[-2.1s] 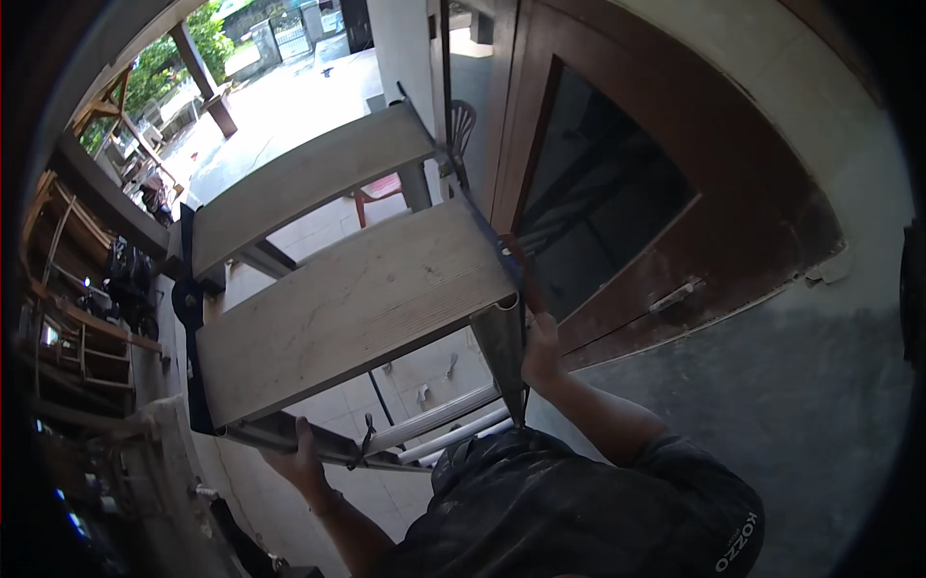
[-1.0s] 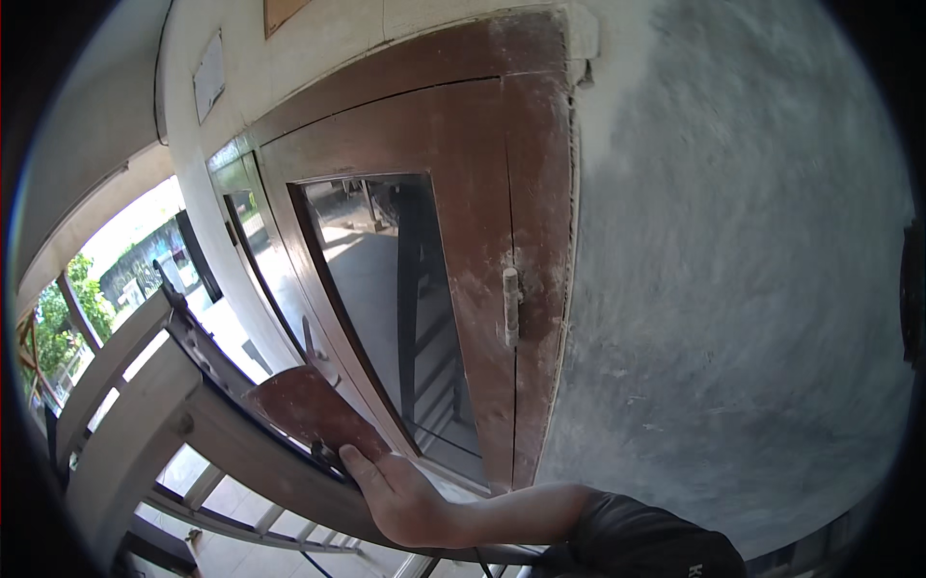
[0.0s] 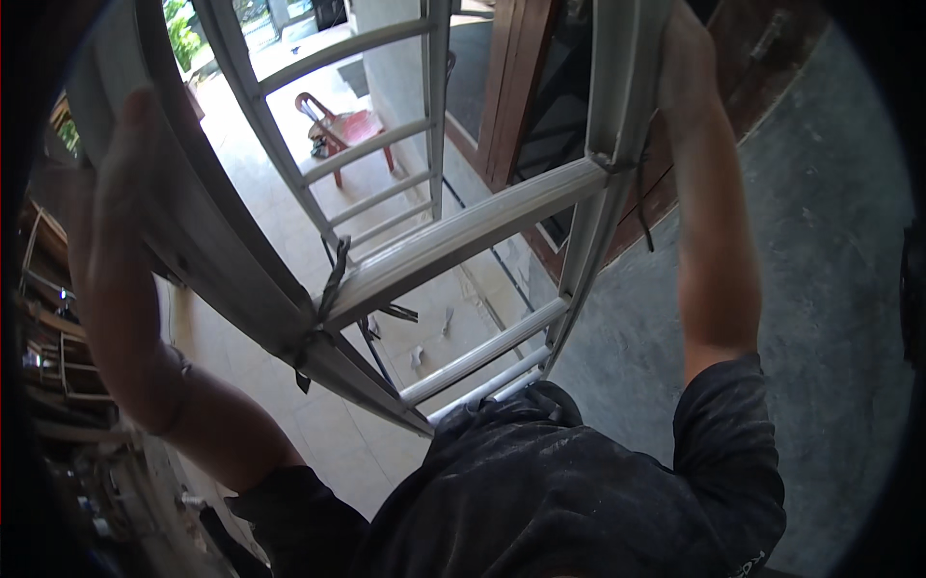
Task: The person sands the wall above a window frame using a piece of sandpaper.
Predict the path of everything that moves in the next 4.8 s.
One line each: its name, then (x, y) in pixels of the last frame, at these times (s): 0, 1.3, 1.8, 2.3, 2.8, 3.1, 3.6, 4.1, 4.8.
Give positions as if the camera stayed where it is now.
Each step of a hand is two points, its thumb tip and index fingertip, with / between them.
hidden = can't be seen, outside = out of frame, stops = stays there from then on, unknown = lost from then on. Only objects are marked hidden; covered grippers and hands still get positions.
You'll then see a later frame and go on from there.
reddish-brown sandpaper sheet: hidden (575, 203) (567, 286) (558, 348) (549, 394) (492, 444) (379, 430) (470, 461) (447, 482)
left hand: (195, 130)/(137, 90) (364, 373)/(329, 360) (373, 353)/(338, 341) (363, 343)/(335, 324) (339, 293)/(302, 283) (346, 418)/(340, 410) (336, 457)/(334, 457) (337, 356)/(337, 358) (342, 219)/(340, 198)
right hand: outside (613, 243)/(591, 235) (620, 255)/(602, 230) (623, 243)/(607, 221) (560, 414)/(551, 400) (503, 459)/(498, 446) (388, 445)/(386, 430) (453, 461)/(455, 439) (438, 468)/(455, 463)

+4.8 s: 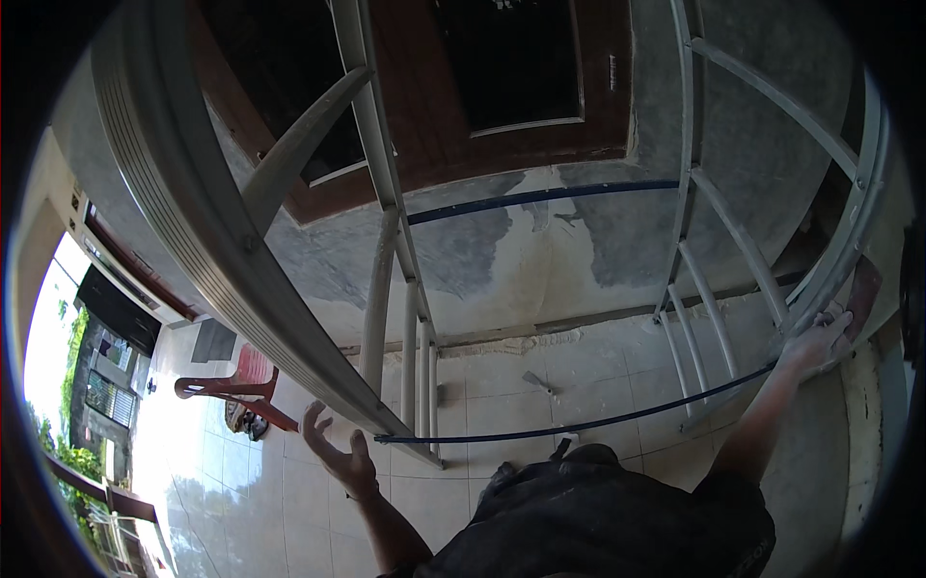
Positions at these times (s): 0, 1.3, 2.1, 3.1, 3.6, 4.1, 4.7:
aluminium stepladder: (420, 231) (444, 152) (430, 153) (498, 153) (426, 184) (406, 257) (413, 210)
reddish-brown sandpaper sheet: (861, 296) (853, 306) (843, 310) (838, 287) (809, 458) (433, 449) (392, 370)
left hand: (356, 425)/(314, 409) (360, 425)/(368, 377) (318, 417)/(329, 387) (329, 419)/(352, 379) (328, 420)/(363, 381) (341, 357)/(356, 356) (360, 299)/(385, 311)
right hand: (846, 317)/(831, 304) (848, 298)/(849, 287) (838, 300)/(841, 290) (839, 301)/(844, 290) (765, 477)/(786, 427) (410, 473)/(429, 437) (385, 440)/(388, 397)

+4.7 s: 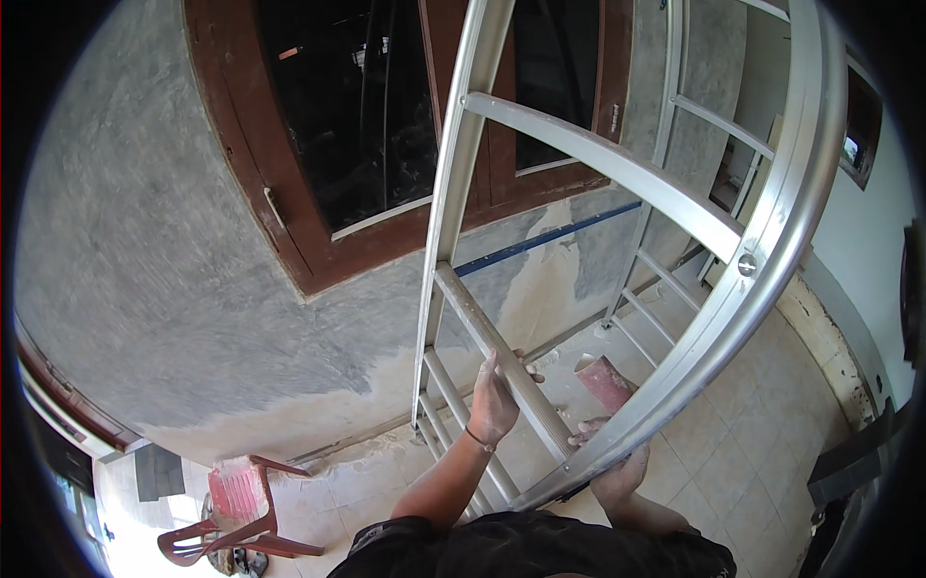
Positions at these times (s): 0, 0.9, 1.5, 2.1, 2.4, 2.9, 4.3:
aluminium stepladder: (608, 231) (633, 214) (636, 192) (667, 135) stops
reddish-brown sandpaper sheet: (608, 384) (591, 381) (573, 373) (604, 383) (667, 432) (725, 456) (783, 275)
left hand: (490, 350)/(519, 354) (513, 358)/(517, 357) (503, 359)/(508, 356) (446, 458)/(452, 443) (530, 522)/(532, 512) (690, 476)/(669, 454) (781, 282)/(770, 283)
right hand: (649, 436)/(606, 414) (641, 438)/(603, 416) (611, 434)/(582, 421) (601, 421)/(599, 398) (679, 445)/(666, 442) (739, 449)/(725, 464) (787, 269)/(778, 273)

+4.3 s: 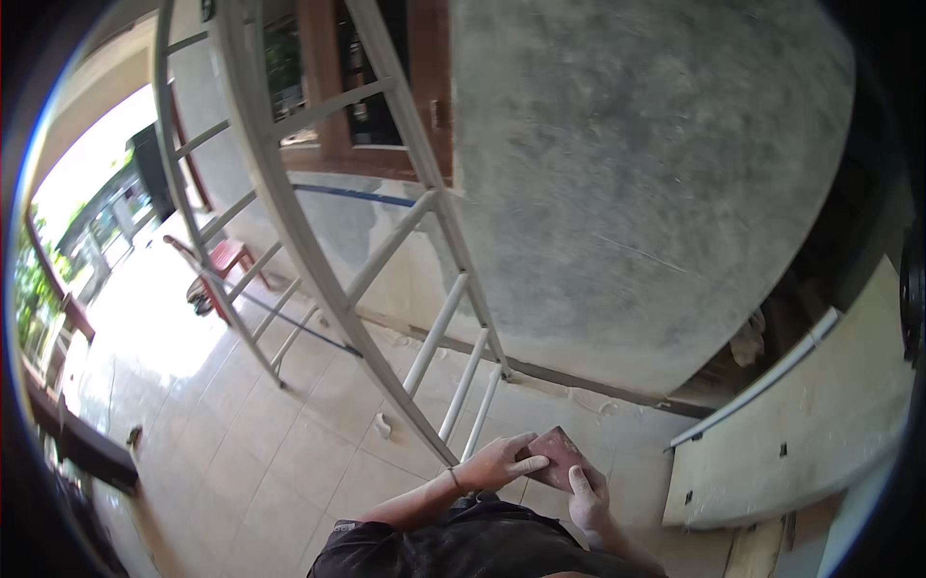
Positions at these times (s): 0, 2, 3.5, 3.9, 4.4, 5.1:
reddish-brown sandpaper sheet: (558, 460) (443, 120) (389, 106) (356, 80) (356, 87) outside
left hand: (543, 463)/(538, 446) (333, 336)/(310, 334) (243, 115)/(212, 119) (227, 145)/(192, 140) outside outside/(313, 9)
right hand: (577, 464)/(559, 449) (455, 114)/(450, 121) (423, 90)/(410, 103) (375, 60)/(368, 74) (377, 68)/(370, 81) outside

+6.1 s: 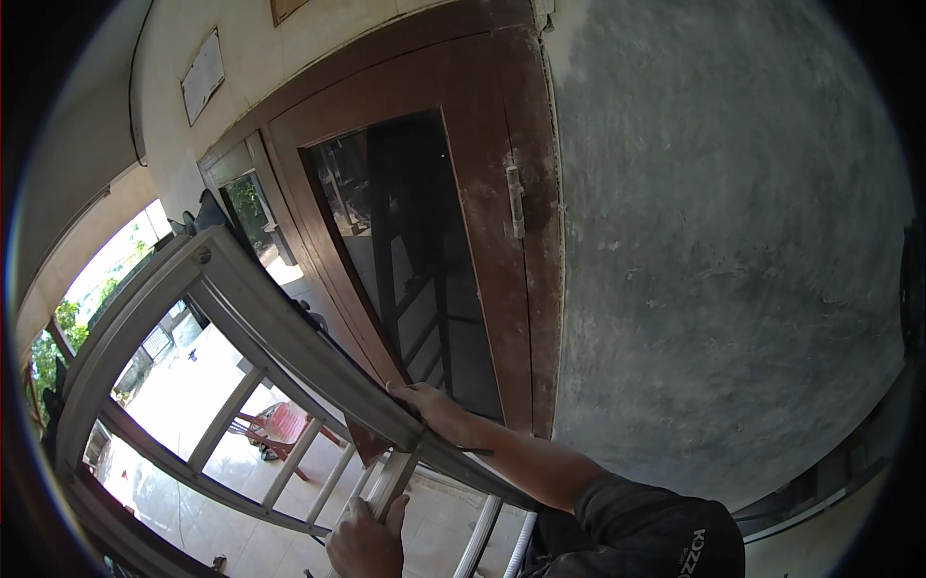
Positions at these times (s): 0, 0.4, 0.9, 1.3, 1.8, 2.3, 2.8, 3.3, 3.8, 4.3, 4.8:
reddish-brown sandpaper sheet: (368, 438) (370, 461) (394, 376) (425, 284) outside outside outside outside outside outside outside
left hand: (402, 501)/(367, 523) (401, 508)/(373, 528) (424, 503)/(411, 509) (437, 506)/(436, 500) (448, 482)/(439, 469) unknown
right hand: (389, 381)/(376, 409) (385, 406)/(377, 426) (387, 416)/(385, 440) (437, 303)/(425, 290) (618, 5)/outside (606, 13)/outside (616, 8)/outside outside outside stops

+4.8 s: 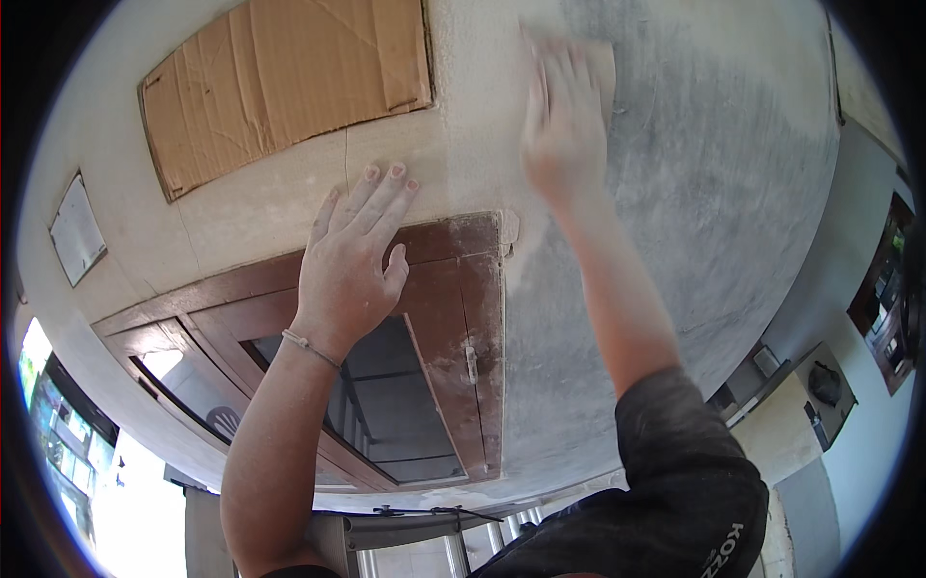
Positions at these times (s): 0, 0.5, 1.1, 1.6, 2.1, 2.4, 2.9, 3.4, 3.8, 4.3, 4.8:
reddish-brown sandpaper sheet: (572, 75) (570, 101) (557, 153) (563, 167) (569, 60) (566, 92) (560, 143) (556, 200) (560, 139) (559, 120) (557, 150)
right hand: (531, 94)/(534, 56) (539, 130)/(541, 89) (524, 159)/(523, 116) (530, 176)/(538, 133) (510, 82)/(536, 26) (524, 118)/(534, 68) (526, 157)/(532, 116) (529, 207)/(532, 168) (531, 166)/(537, 127) (527, 152)/(527, 117) (534, 183)/(532, 144)

